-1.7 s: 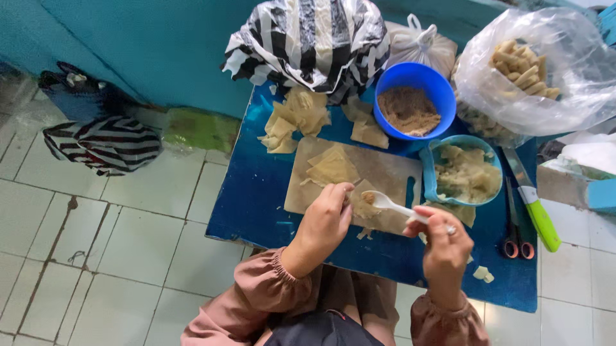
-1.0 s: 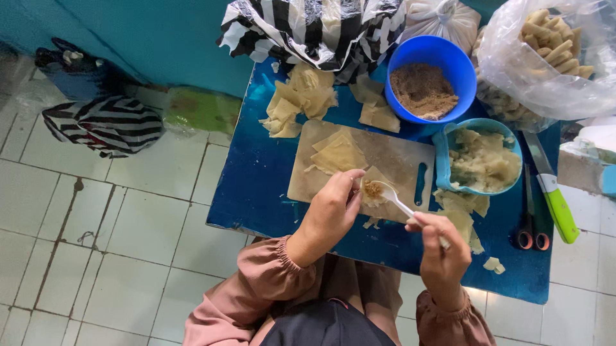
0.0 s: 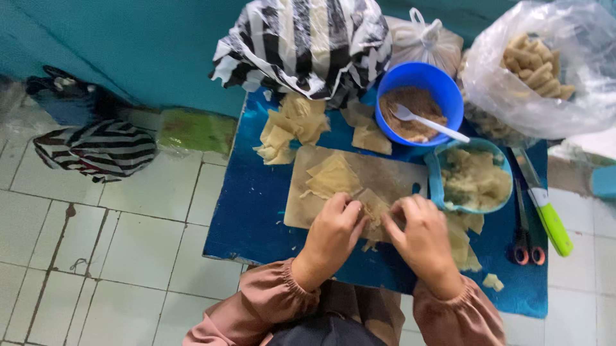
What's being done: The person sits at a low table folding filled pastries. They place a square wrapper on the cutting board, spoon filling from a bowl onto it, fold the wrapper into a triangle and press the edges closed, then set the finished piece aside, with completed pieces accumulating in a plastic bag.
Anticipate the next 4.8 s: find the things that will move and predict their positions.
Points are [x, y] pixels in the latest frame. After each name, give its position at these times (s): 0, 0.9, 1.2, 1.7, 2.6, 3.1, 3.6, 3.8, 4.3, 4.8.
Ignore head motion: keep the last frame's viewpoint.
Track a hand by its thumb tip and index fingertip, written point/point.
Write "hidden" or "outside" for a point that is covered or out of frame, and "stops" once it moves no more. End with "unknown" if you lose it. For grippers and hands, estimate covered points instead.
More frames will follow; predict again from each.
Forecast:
pale yellow pastry wrapper: [372, 211] [369, 207] [369, 208] [371, 203] [369, 200] [373, 202] [374, 191] [385, 176] hidden hidden
pale yellow pastry wrapper: [333, 176] [333, 176] [333, 176] [333, 176] [333, 176] [333, 176] [333, 176] [333, 176] [333, 176] [362, 201]
left hand: [365, 220]/[360, 209] [361, 219]/[366, 207] [355, 229]/[362, 211] [359, 212]/[360, 206] [356, 212]/[359, 206] [360, 210]/[362, 203] [356, 202]/[363, 174] [326, 184]/[335, 150] [328, 161]/[323, 158] [325, 158]/[321, 155]
right hand: [387, 213]/[396, 212] [382, 221]/[377, 211] [380, 220]/[378, 210] [375, 211]/[379, 207] [377, 211]/[379, 202] [380, 209]/[379, 201] [377, 206]/[376, 186] [402, 183]/[401, 172] [420, 178]/[415, 167] [391, 226]/[380, 209]

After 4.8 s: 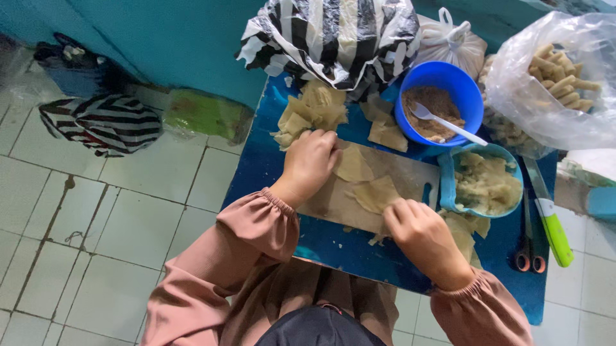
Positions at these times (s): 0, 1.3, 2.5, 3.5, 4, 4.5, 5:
white plastic spoon: [447, 124] [461, 114] [462, 145] [440, 121] stops
pale yellow pastry wrapper: [376, 195] [390, 203] [395, 206] [390, 202] stops
left hand: [336, 152]/[332, 149] [364, 202]/[364, 189] [371, 204]/[376, 187] [372, 211]/[368, 204] [372, 212]/[375, 204] [362, 216]/[369, 208] [359, 214]/[367, 206]
right hand: [395, 225]/[387, 207] [492, 117]/[478, 112] [467, 161]/[466, 155] [396, 206]/[400, 200] [388, 222]/[386, 207] [383, 210]/[387, 207] [383, 217]/[383, 207]

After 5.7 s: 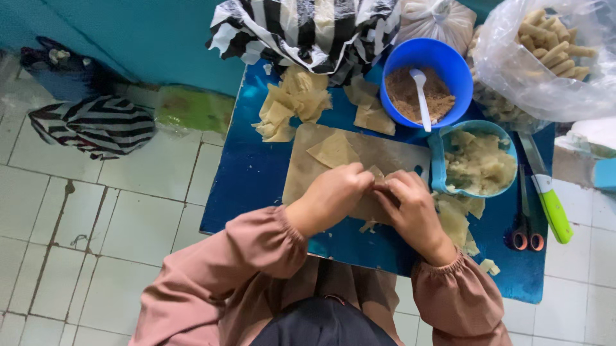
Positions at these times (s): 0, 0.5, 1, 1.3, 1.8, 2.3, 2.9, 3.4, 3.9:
white plastic spoon: [423, 99] [423, 99] [423, 99] [423, 99] [423, 99] [423, 99] [423, 99] [431, 100] [425, 79]
pale yellow pastry wrapper: [375, 180] [373, 179] [373, 189] [379, 180] [386, 165] hidden hidden hidden hidden
pale yellow pastry wrapper: [333, 151] [333, 151] [333, 151] [333, 151] [333, 151] [341, 151] [362, 155] [370, 192] [365, 192]
left hand: [361, 191]/[364, 187] [365, 181]/[365, 172] [356, 205]/[360, 189] [363, 192]/[372, 167] [329, 161]/[322, 140] [338, 156]/[330, 145] [352, 144]/[354, 129] [351, 180]/[354, 163] [351, 182]/[350, 172]
right hand: [377, 194]/[379, 188] [374, 193]/[378, 184] [382, 203]/[381, 191] [391, 201]/[388, 173] [394, 173]/[399, 167] [491, 135]/[496, 114] [387, 174]/[384, 165] [434, 128]/[426, 111] [429, 70]/[425, 71]

